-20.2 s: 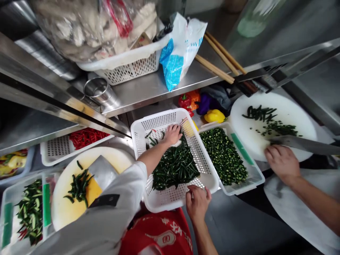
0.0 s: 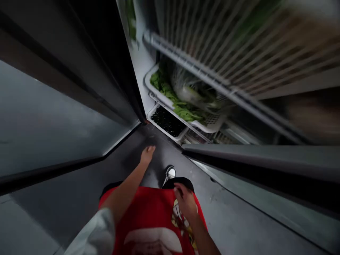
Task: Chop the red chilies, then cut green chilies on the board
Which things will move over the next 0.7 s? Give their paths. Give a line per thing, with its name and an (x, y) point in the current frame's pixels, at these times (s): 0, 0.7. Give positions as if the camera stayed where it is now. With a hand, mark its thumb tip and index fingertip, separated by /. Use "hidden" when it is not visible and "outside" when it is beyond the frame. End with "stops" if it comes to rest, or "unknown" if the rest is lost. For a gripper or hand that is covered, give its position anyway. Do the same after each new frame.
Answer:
white basket full of green chilies: (168, 122) (158, 134)
right hand: (175, 189)/(172, 186) (167, 126)/(167, 123)

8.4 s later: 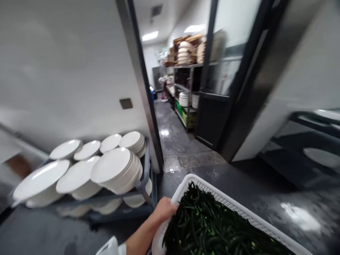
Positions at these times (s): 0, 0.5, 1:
white basket full of green chilies: (218, 227) (252, 154) (304, 151)
left hand: (171, 206)/(171, 209) (249, 154)/(241, 156) (262, 135)/(260, 138)

